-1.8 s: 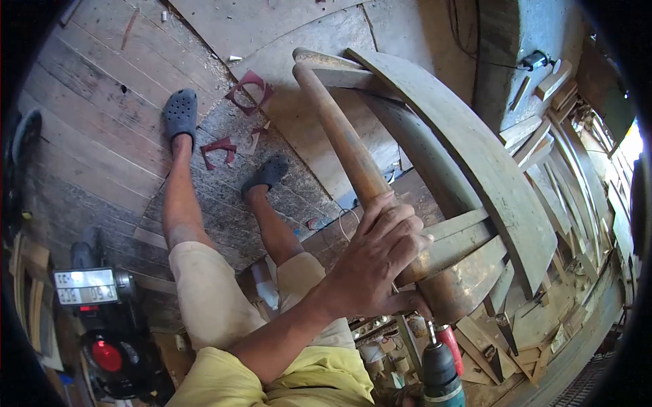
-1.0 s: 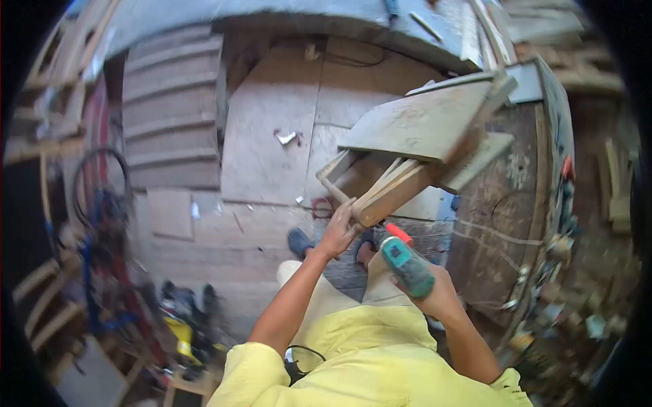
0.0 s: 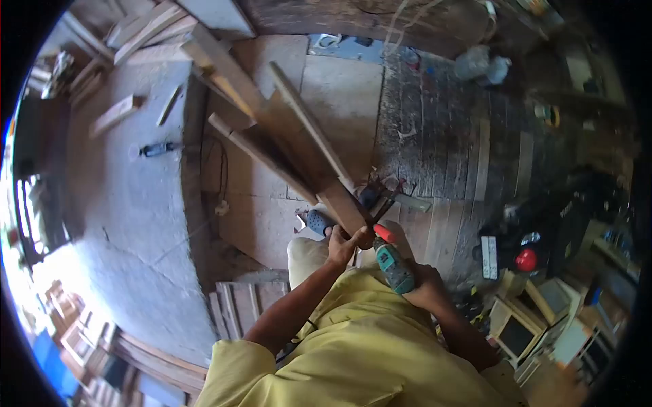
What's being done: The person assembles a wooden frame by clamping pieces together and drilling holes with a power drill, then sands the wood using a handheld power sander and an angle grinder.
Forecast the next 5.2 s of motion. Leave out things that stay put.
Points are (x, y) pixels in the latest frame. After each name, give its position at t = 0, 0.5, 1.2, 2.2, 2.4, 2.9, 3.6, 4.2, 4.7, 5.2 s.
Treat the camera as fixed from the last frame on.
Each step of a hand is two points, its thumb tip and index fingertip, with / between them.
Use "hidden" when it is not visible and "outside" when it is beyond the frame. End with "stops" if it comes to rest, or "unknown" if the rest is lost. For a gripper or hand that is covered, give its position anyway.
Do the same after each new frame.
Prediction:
wooden frame with plywood panels: (287, 140) (322, 139) (308, 130) (318, 133) stops
red-handled metal bar clamp: (382, 219) (387, 214) (369, 220) (371, 223) stops
left hand: (364, 228)/(354, 223) (376, 226)/(372, 233) (368, 213)/(367, 201) (369, 223)/(363, 212) (367, 220)/(364, 211) (364, 221)/(361, 213) (363, 224)/(363, 214) (365, 220)/(366, 211) (369, 216)/(369, 209) (364, 224)/(364, 211)
right hand: (394, 285)/(402, 271) (407, 274)/(409, 268) (412, 276)/(412, 272) (406, 277)/(406, 272) (410, 274)/(411, 270) (408, 276)/(410, 270) (410, 280)/(408, 271) (415, 270)/(415, 263) (410, 273)/(410, 267) (410, 275)/(410, 266)

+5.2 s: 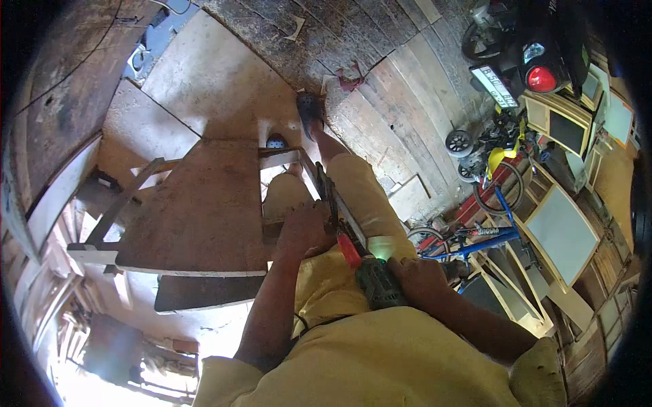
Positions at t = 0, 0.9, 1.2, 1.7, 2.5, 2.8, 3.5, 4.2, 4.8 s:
green cordless drill: (381, 284) (382, 283) (382, 283) (381, 285) (377, 287) (375, 286) (466, 240) (470, 226) (520, 82)
red-handled metal bar clamp: (336, 218) (336, 215) (334, 215) (334, 219) (330, 219) (325, 204) (325, 217) (336, 234) (336, 234)
left hand: (326, 232)/(317, 212) (335, 237)/(319, 209) (328, 227)/(318, 209) (325, 232)/(318, 210) (316, 229)/(315, 219) (310, 218)/(310, 207) (319, 233)/(315, 226) (374, 250)/(370, 242) (340, 201)/(335, 199)
right hand: (400, 279)/(397, 264) (401, 276)/(399, 263) (402, 273)/(399, 262) (400, 278)/(396, 263) (399, 283)/(394, 270) (400, 282)/(397, 273) (470, 256)/(472, 243) (468, 241)/(471, 239) (520, 111)/(523, 99)

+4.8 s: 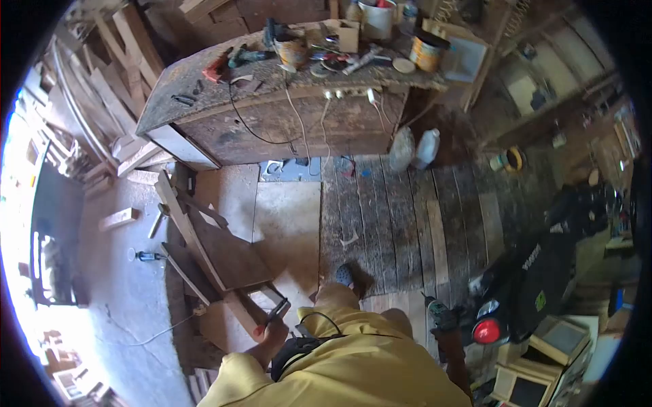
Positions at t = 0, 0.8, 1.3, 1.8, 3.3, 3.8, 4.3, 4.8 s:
green cordless drill: (441, 316) (344, 62) (321, 53) (330, 53) stops
red-handled metal bar clamp: (273, 315) (273, 315) (273, 315) (273, 315) (273, 315) (273, 315) (277, 306) (276, 301)
left hand: (285, 327)/(283, 325) (327, 296)/(324, 299) (340, 286)/(338, 294) (349, 300)/(349, 303) (353, 382)/(359, 377) (284, 360)/(282, 361) (285, 304)/(287, 303) (266, 297)/(268, 295)
right hand: (430, 334)/(439, 329) (354, 73)/(352, 58) (327, 55)/(325, 48) (332, 51)/(325, 42) (236, 232)/(226, 231) (262, 317)/(261, 312) (254, 340)/(266, 335) (266, 331)/(260, 328)

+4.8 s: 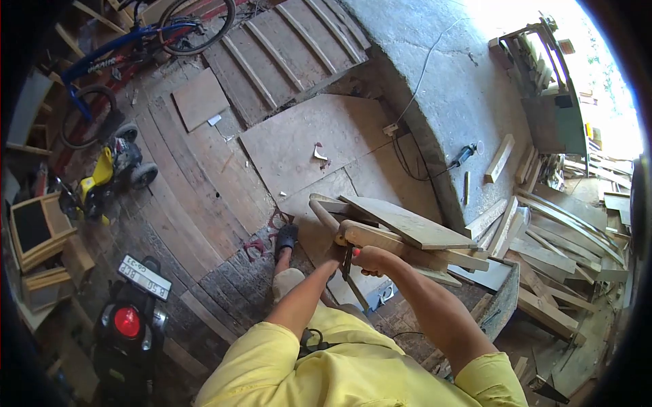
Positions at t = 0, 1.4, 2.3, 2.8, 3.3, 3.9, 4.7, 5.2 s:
red-handled metal bar clamp: (349, 272) (351, 270) (341, 276) (349, 301) (395, 380) outside outside outside
left hand: (353, 246)/(350, 241) (345, 243)/(345, 240) (341, 253)/(340, 249) (365, 279)/(360, 273) (419, 368)/(410, 361) outside/(411, 406) (309, 327)/(303, 313) (298, 331)/(286, 309)
right hand: (353, 262)/(364, 269) (355, 260)/(358, 255) (355, 266)/(361, 263) (366, 301)/(371, 302) (400, 388)/(397, 385) outside outside outside

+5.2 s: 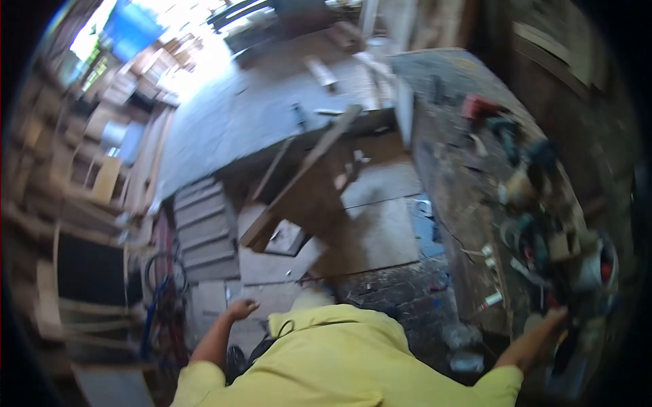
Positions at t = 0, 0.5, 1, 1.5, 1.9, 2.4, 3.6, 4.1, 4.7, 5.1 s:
wooden frame with plywood panels: (304, 193) (304, 193) (308, 198) (318, 183) (313, 178) (278, 189) (278, 206) (276, 210) (279, 222) (285, 221)
left hand: (259, 305)/(253, 303) (243, 256)/(244, 259) (244, 257)/(264, 254) (277, 232)/(263, 219) (272, 193)/(267, 191) (263, 149)/(258, 147) (278, 168)/(275, 162) (295, 157)/(288, 152) (278, 180)/(276, 166) (211, 241)/(204, 229)
right hand: (574, 301)/(572, 302) (369, 207)/(374, 196) (245, 243)/(239, 236) (253, 191)/(247, 187) (259, 154)/(252, 150) (297, 112)/(287, 104) (305, 147)/(300, 137) (303, 149)/(296, 139) (300, 160)/(294, 145) (301, 169)/(295, 155)

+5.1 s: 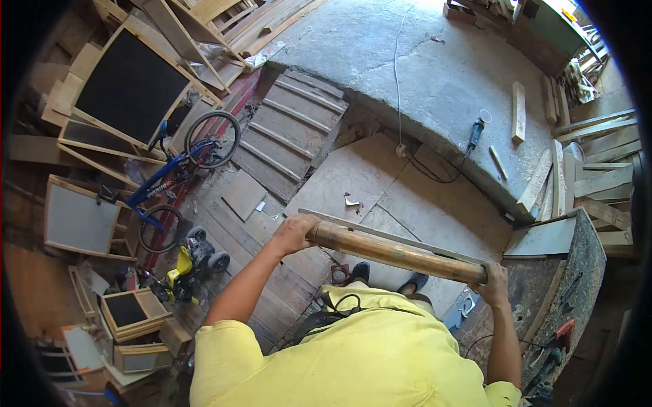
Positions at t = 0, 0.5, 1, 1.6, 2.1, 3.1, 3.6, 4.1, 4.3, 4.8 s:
wooden frame with plywood panels: (392, 249) (394, 252) (408, 259) (432, 255) (438, 222) (493, 6) outside (486, 23) (466, 38) (471, 3)
blue angle grinder with sanding disc: (476, 133) (476, 133) (476, 133) (476, 133) (476, 133) (476, 133) (476, 133) (478, 132) (472, 142) (489, 114)
left hand: (318, 244)/(321, 221) (319, 244)/(326, 227) (382, 269)/(387, 252) (399, 267)/(399, 250) (411, 221)/(412, 205) outside outside outside outside outside
right hand: (472, 283)/(483, 265) (472, 288)/(481, 269) (464, 286)/(476, 273) (480, 276)/(482, 270) (485, 236)/(486, 231) (530, 20)/(528, 12) (519, 8)/(521, 1) (478, 122)/(482, 127) (472, 131)/(480, 136) (488, 85)/(489, 94)

